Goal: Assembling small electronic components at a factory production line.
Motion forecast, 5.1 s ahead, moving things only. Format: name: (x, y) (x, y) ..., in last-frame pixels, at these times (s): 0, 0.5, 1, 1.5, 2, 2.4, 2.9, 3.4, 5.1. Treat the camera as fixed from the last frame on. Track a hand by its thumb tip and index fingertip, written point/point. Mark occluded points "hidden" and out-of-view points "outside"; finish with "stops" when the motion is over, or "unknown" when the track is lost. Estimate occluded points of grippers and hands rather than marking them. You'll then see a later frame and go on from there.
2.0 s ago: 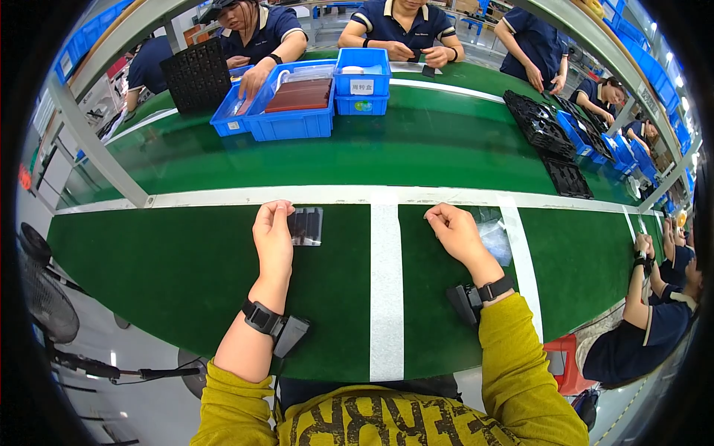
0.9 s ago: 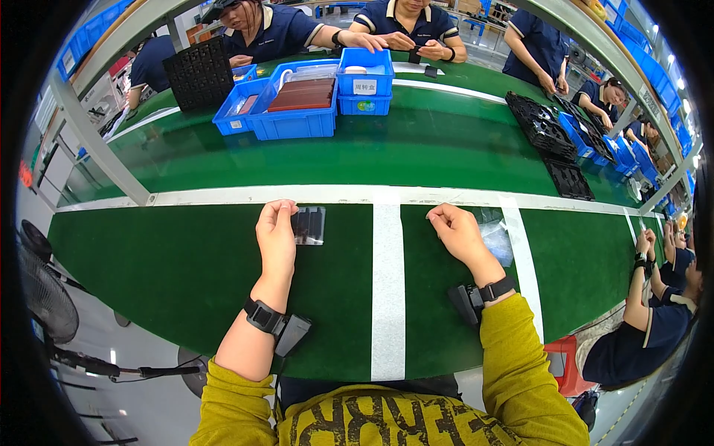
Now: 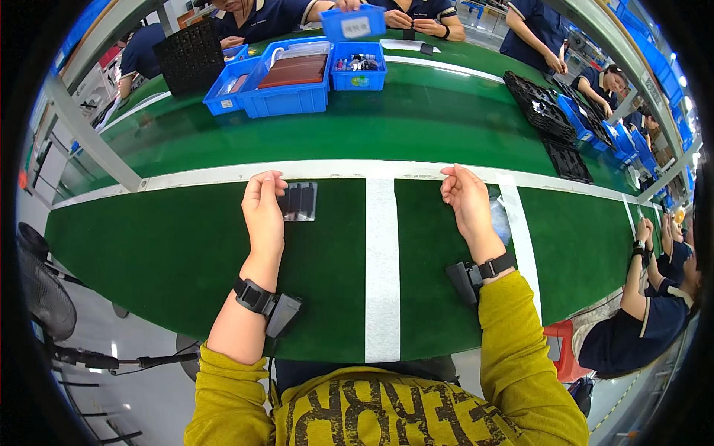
left hand: (268, 174)/(279, 174) (260, 166)/(271, 167) (251, 172)/(264, 170) (258, 173)/(269, 173) (263, 176)/(259, 170) (315, 210)/(288, 174) (312, 205)/(290, 173) (307, 202)/(291, 175) (312, 207)/(294, 175)
right hand: (456, 167)/(443, 173) (442, 171)/(432, 179) (435, 177)/(427, 187) (432, 181)/(424, 189) (430, 182)/(422, 189) (429, 185)/(423, 191) stops

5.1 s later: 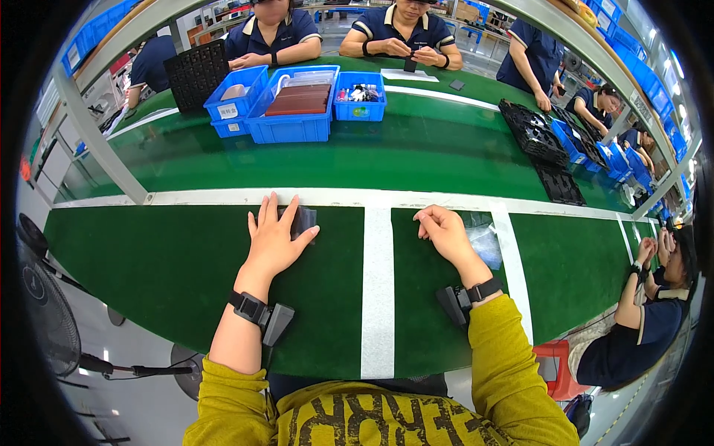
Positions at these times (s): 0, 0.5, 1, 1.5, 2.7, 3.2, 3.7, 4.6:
left hand: (312, 232)/(296, 201) (310, 232)/(292, 203) (303, 222)/(283, 197) (290, 220)/(282, 202) (280, 224)/(271, 211) (283, 228)/(274, 215) (285, 236)/(283, 221) (307, 234)/(298, 204)

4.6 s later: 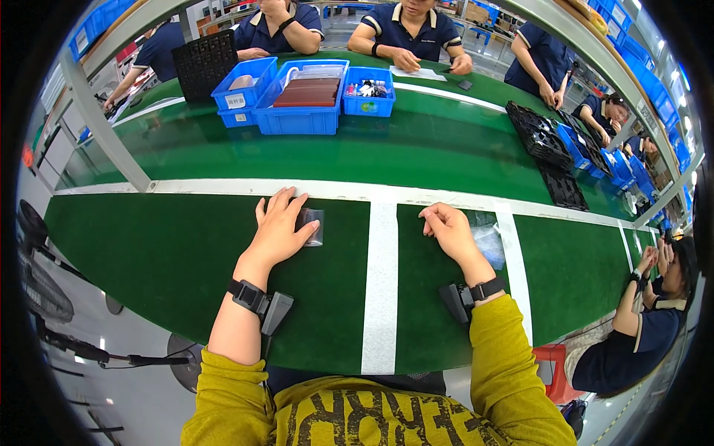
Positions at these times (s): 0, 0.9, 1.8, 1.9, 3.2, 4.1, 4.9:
left hand: (313, 226)/(304, 196) (302, 252)/(298, 211) (314, 222)/(304, 192) unknown

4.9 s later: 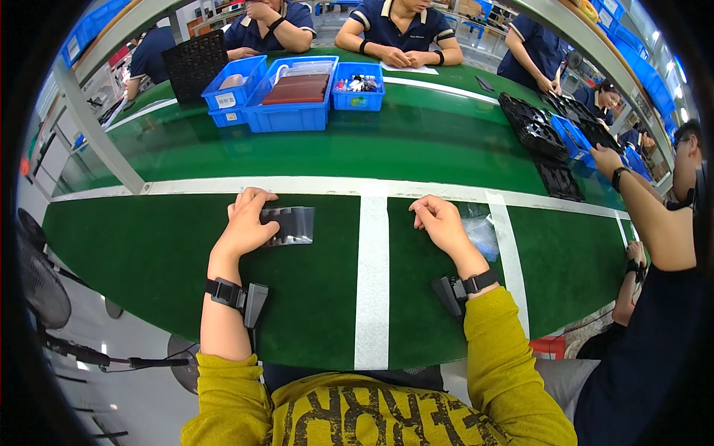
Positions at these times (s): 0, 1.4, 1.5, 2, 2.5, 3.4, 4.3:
left hand: (270, 227)/(272, 200) (269, 252)/(268, 206) (268, 253)/(268, 207) (267, 252)/(267, 211) (267, 250)/(267, 214) (272, 222)/(272, 194) (305, 230)/(300, 202)

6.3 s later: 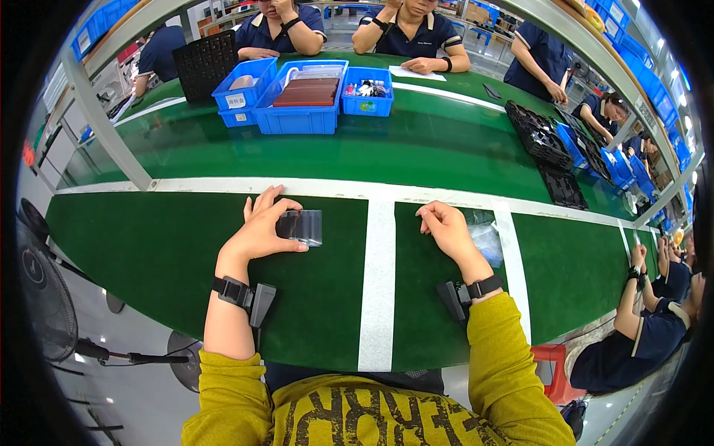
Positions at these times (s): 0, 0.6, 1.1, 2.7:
left hand: (301, 252)/(298, 212) (313, 245)/(317, 203) (299, 249)/(307, 200) (276, 216)/(280, 194)

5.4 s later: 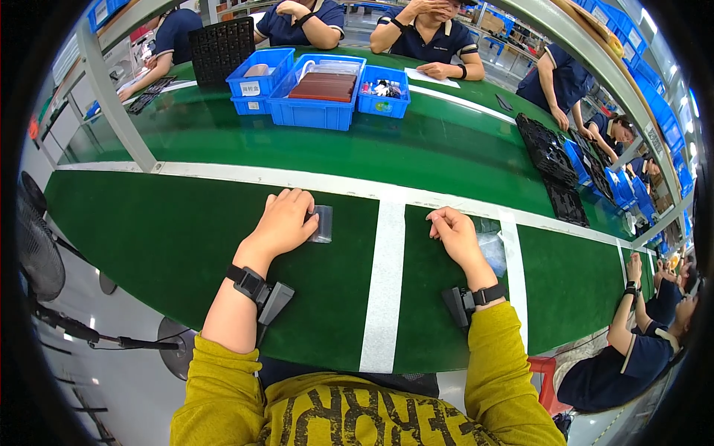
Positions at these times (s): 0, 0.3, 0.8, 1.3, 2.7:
left hand: (314, 219)/(307, 213) (324, 223)/(310, 216) (335, 239)/(308, 216) (326, 222)/(308, 215) (323, 225)/(312, 206)

